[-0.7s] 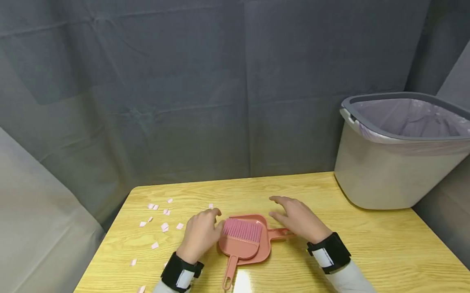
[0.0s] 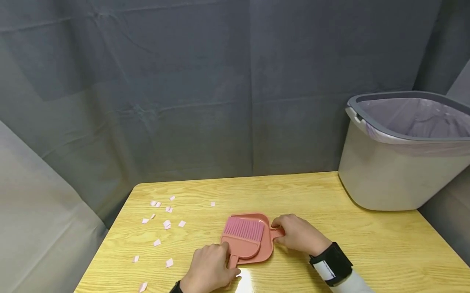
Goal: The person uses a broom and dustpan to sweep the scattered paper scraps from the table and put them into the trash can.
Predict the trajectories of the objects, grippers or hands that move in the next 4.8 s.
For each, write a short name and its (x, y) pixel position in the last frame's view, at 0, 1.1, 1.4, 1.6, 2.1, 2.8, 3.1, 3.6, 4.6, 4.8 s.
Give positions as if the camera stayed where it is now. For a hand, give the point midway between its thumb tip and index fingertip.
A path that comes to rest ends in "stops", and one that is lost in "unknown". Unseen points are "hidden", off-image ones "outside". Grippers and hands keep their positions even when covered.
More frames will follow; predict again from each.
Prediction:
small pink hand broom: (242, 240) (228, 236) (222, 241) (213, 242) (204, 251) (186, 235) (139, 232) (112, 247) (158, 243) (164, 241)
pale pink paper scrap: (157, 243) (157, 243) (157, 243) (157, 243) (157, 243) (157, 243) (157, 243) (157, 243) (165, 241) (172, 240)
pale pink paper scrap: (137, 259) (137, 259) (137, 259) (137, 259) (137, 259) (137, 259) (137, 259) (137, 259) (162, 252) (170, 250)
left hand: (236, 265) (214, 241) (214, 232) (206, 229) (208, 231) (190, 224) (147, 216) (121, 229) (167, 225) (175, 224)

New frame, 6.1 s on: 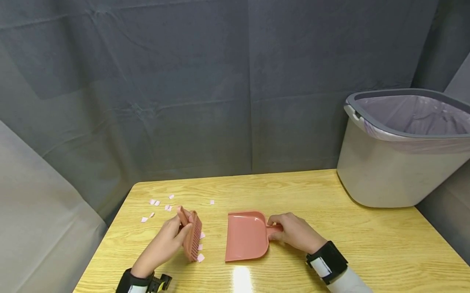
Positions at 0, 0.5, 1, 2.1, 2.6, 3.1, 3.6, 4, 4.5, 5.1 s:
small pink hand broom: (192, 236) (182, 229) (191, 248) (190, 212) (197, 211) (207, 226) (206, 219) (201, 231) (219, 230) (210, 225)
pale pink paper scrap: (203, 235) (210, 232) (210, 232) (210, 232) (210, 232) (216, 227) (220, 227) stops
pale pink paper scrap: (201, 247) (206, 239) (206, 239) (206, 239) (206, 239) (213, 232) (223, 235) (223, 235) (228, 235) hidden
pale pink paper scrap: (201, 257) (204, 258) (205, 258) (201, 234) (201, 234) (212, 237) (223, 241) (223, 241) (228, 241) (229, 240)
left hand: (198, 217) (184, 216) (199, 231) (194, 212) (202, 217) (211, 219) (208, 216) (208, 215) (220, 215) (212, 210)

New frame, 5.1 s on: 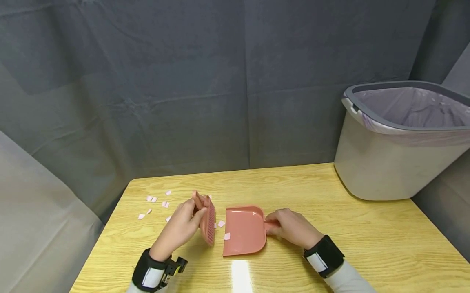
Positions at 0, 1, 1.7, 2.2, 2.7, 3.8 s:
small pink hand broom: (208, 221) (221, 225) (215, 226) (220, 222) (209, 222) (210, 223)
pink dustpan: (245, 230) (246, 230) (245, 230) (245, 231) (246, 230) (262, 190)
pale pink paper scrap: (221, 224) (231, 224) (230, 224) (240, 224) (240, 225) (258, 183)
pale pink paper scrap: (227, 236) (229, 234) (228, 235) (234, 234) (234, 234) (248, 191)
left hand: (210, 206) (223, 212) (223, 211) (221, 204) (213, 207) (214, 208)
right hand: (264, 226) (264, 226) (264, 226) (264, 226) (264, 225) (286, 195)

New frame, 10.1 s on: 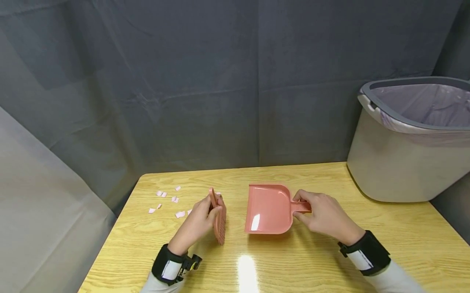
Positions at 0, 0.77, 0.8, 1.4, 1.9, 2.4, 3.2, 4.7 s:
small pink hand broom: hidden (220, 220) (220, 220) (208, 202) (169, 191) (171, 207) (187, 214) (193, 212)
pale pink paper scrap: hidden hidden hidden hidden (191, 212) (191, 212) (197, 213) (207, 219)
pale pink paper scrap: (180, 214) (180, 214) (180, 214) (180, 214) (180, 214) (180, 214) (196, 218) (205, 225)

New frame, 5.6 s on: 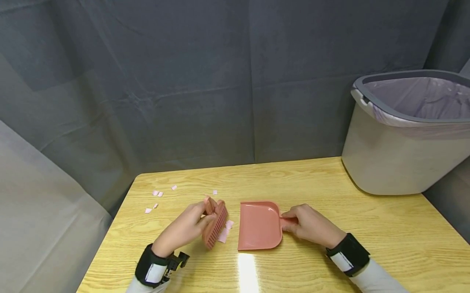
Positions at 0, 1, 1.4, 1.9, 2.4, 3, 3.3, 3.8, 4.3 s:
small pink hand broom: (215, 223) (220, 225) (229, 224) (218, 224) (231, 224) (233, 218) (225, 220) (234, 222) (214, 223)
pale pink paper scrap: (222, 238) (226, 238) (236, 237) (235, 236) (238, 235) (245, 236) (245, 237) (249, 240) (248, 240)
pale pink paper scrap: (229, 224) (229, 224) (240, 225) (240, 225) (241, 225) (243, 225) (242, 225) (248, 228) (247, 228)
left hand: (217, 215) (228, 213) (231, 213) (224, 212) (236, 212) (235, 209) (232, 209) (236, 211) (219, 209)

